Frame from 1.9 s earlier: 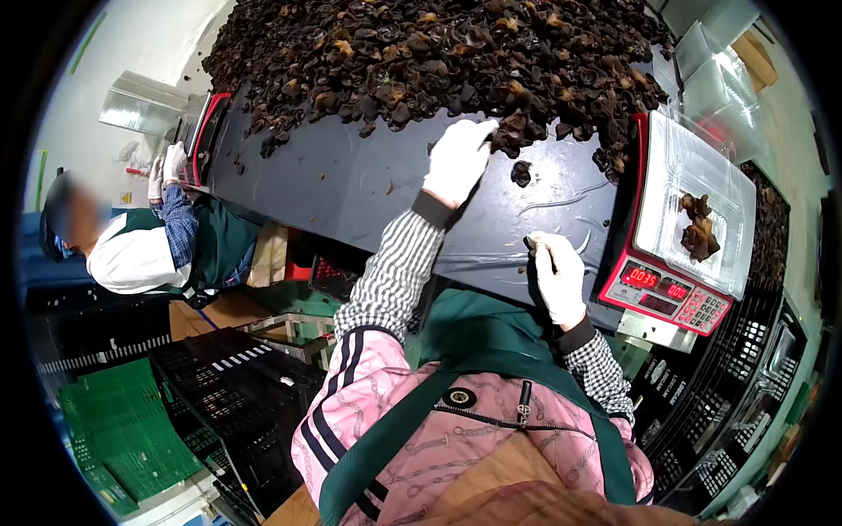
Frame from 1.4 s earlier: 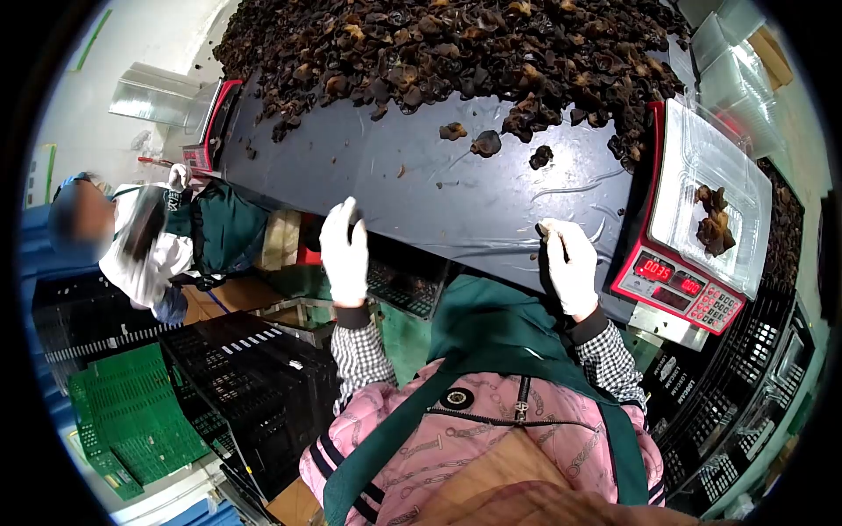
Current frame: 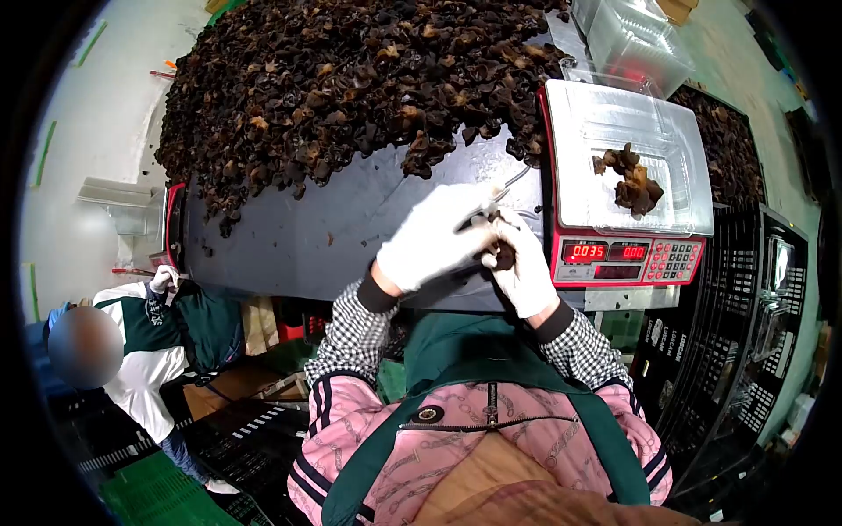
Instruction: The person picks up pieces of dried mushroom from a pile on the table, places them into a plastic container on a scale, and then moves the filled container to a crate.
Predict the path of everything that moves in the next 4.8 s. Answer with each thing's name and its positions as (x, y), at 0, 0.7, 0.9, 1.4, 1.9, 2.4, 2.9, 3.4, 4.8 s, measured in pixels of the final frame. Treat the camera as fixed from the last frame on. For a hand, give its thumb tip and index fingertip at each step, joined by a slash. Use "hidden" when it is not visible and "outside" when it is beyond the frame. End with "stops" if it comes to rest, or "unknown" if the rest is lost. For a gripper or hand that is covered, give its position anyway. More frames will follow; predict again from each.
small bunch of dark mushroom pieces: (503, 255) (645, 169) (645, 169) (645, 169) hidden hidden hidden hidden hidden
small bunch of dark mushroom pieces: hidden hidden hidden hidden hidden (490, 239) (500, 270) (514, 295) hidden
left hand: (484, 233)/(494, 190) (441, 100)/(415, 73) (449, 130)/(427, 101) (422, 207)/(424, 181) (438, 118)/(432, 102) (476, 245)/(478, 224) (476, 259)/(491, 242) (479, 173)/(481, 161) (397, 192)/(398, 174)
right hand: (501, 224)/(488, 207) (671, 172)/(680, 139) (674, 178)/(682, 150) (602, 248)/(593, 226) (501, 281)/(490, 267) (530, 234)/(491, 228) (510, 274)/(496, 226) (506, 266)/(498, 280) (485, 268)/(468, 264)

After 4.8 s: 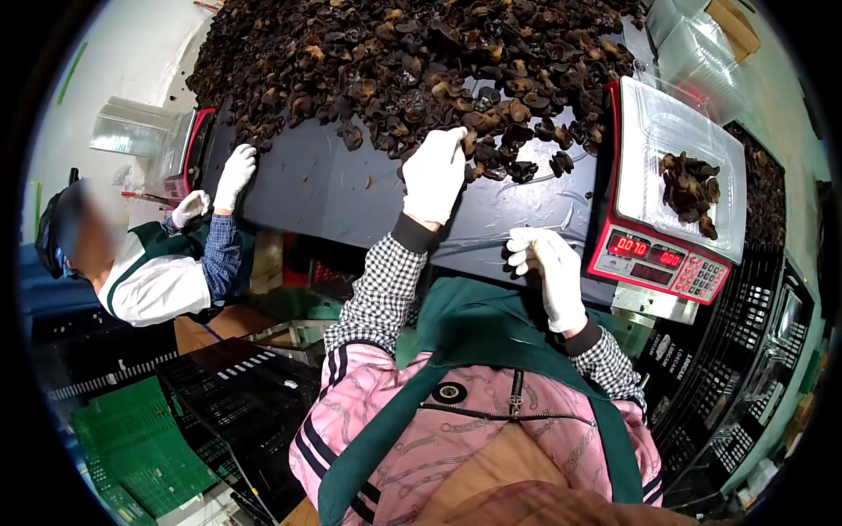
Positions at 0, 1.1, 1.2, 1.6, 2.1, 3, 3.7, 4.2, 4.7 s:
handful of dark mushroom pieces: hidden hidden hidden hidden hidden hidden (528, 244) (517, 259) (501, 259)
left hand: (458, 145)/(464, 127) (455, 151)/(446, 129) (470, 143)/(465, 127) (473, 147)/(465, 130) (418, 236)/(423, 235) (408, 167)/(414, 161) (404, 158)/(402, 147) (423, 200)/(415, 177) (458, 222)/(458, 195)
right hand: (535, 240)/(517, 232) (538, 227)/(516, 227) (541, 228)/(518, 227) (539, 228)/(518, 226) (542, 229)/(520, 226) (538, 230)/(518, 226) (518, 224)/(522, 239) (517, 243)/(494, 213) (501, 245)/(481, 216)

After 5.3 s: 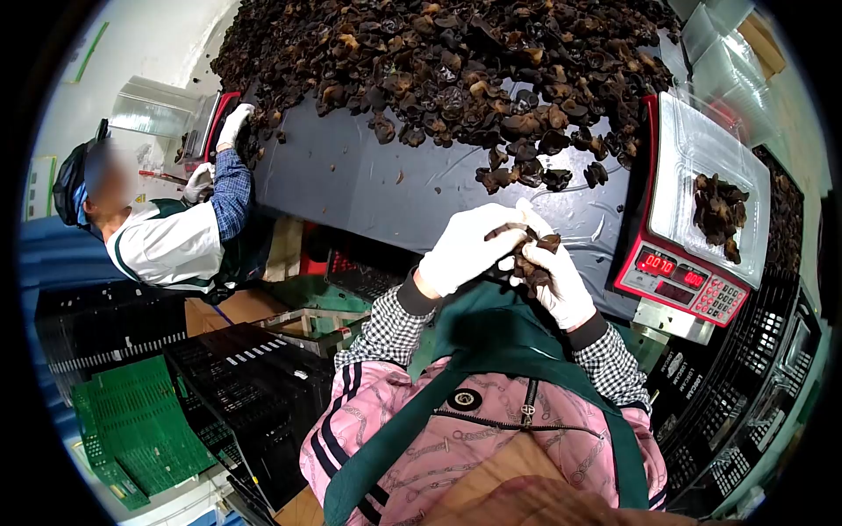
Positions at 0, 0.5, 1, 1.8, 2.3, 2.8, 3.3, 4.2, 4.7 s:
handful of dark mushroom pieces: (537, 260) (551, 261) (562, 263) (570, 252) (616, 267) (721, 213) stops
dark brown mushroom piece: (507, 233) (454, 211) hidden hidden hidden hidden hidden hidden hidden
left hand: (510, 227)/(518, 218) (442, 209)/(443, 196) (496, 166)/(503, 142) (579, 220)/(590, 206) (609, 178)/(619, 168) (710, 212)/(729, 180) (707, 242)/(735, 182) (535, 245)/(546, 226) (536, 247)/(545, 227)
right hand: (528, 246)/(519, 212) (555, 233)/(540, 239) (558, 248)/(551, 212) (576, 233)/(571, 210) (626, 270)/(625, 243) (737, 248)/(748, 200) (733, 224)/(763, 175) (634, 299)/(628, 293) (549, 271)/(552, 283)

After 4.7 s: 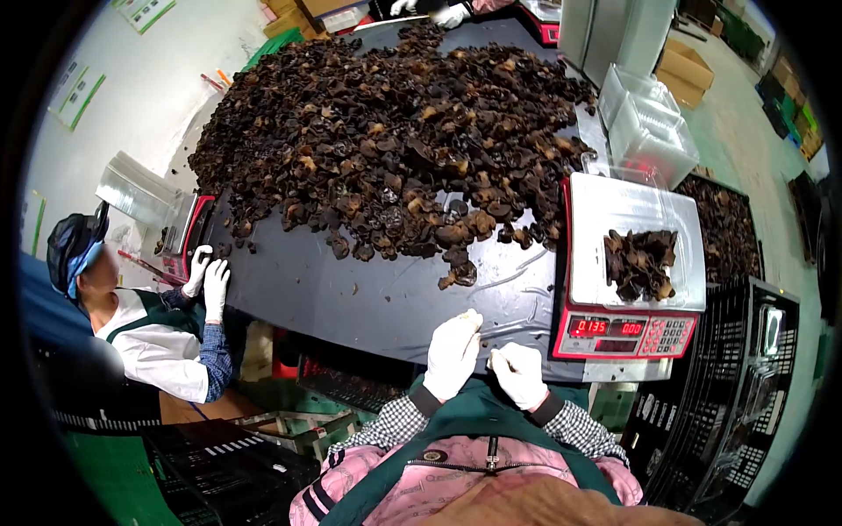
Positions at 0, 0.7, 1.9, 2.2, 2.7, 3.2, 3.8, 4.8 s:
left hand: (474, 336)/(479, 319) (475, 339)/(478, 318) (431, 277)/(329, 236) (432, 286)/(337, 242) (482, 333)/(465, 285) (519, 349)/(515, 296) (654, 299)/(666, 293) (615, 282)/(629, 263)
right hand: (490, 355)/(495, 365) (492, 355)/(492, 362) (486, 271)/(560, 200) (484, 279)/(536, 213) (498, 339)/(512, 294) (524, 362)/(522, 349) (593, 366)/(593, 359) (679, 336)/(683, 315)

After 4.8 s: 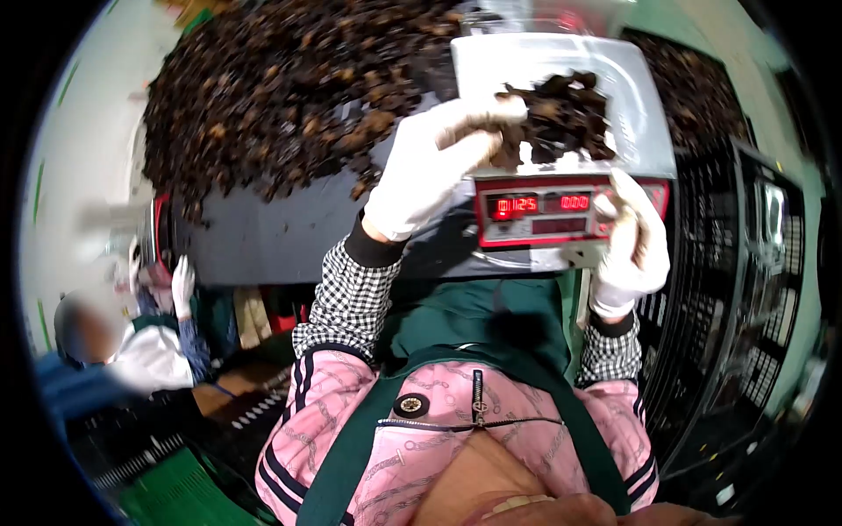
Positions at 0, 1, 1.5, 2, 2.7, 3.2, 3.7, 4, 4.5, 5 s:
handful of brown mushroom pieces: hidden hidden (382, 183) (371, 200) (400, 227) (403, 232) (390, 239) (398, 236) (378, 225) (379, 221)
left hand: (492, 144)/(512, 117) (333, 148)/(334, 124) (394, 138)/(392, 114) (286, 158)/(286, 147) (340, 143)/(339, 134) (402, 159)/(398, 143) (362, 209)/(360, 198) (356, 172)/(351, 156) (353, 183)/(353, 169) (380, 207)/(384, 192)
right hand: (626, 209)/(624, 179) (404, 215)/(395, 202) (409, 187)/(397, 196) (386, 212)/(383, 195) (421, 201)/(405, 218) (416, 214)/(404, 216) (405, 232)/(393, 226) (416, 214)/(405, 223) (403, 203)/(397, 205) (401, 208)/(393, 188)

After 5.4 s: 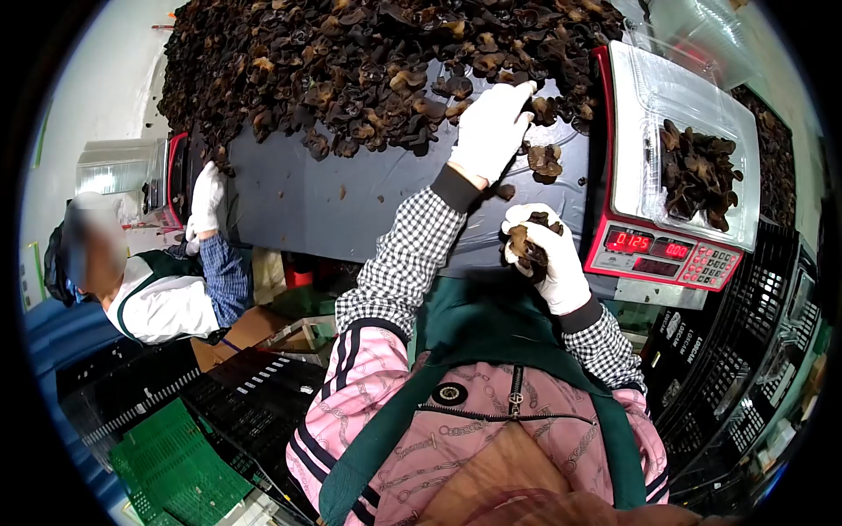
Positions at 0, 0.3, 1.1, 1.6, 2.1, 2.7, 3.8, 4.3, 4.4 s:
handful of brown mushroom pieces: (530, 245) (535, 244) (787, 249) (798, 276) stops
small dark mushroom piece: hidden hidden hidden hidden hidden hidden (770, 244) (758, 282) (749, 289)
left hand: (526, 117)/(529, 97) (510, 99)/(509, 89) (691, 209)/(708, 182) (692, 177)/(719, 144) (697, 192)/(721, 176) (682, 140)/(698, 127) (707, 222)/(722, 193) (574, 97)/(577, 71) (496, 105)/(494, 88)
right hand: (530, 224)/(516, 214) (530, 226)/(515, 221) (742, 193)/(768, 167) (780, 178)/(764, 149) (782, 186)/(768, 153) (730, 167)/(739, 139) (781, 220)/(772, 191) (776, 263)/(777, 225) (772, 265)/(765, 226)

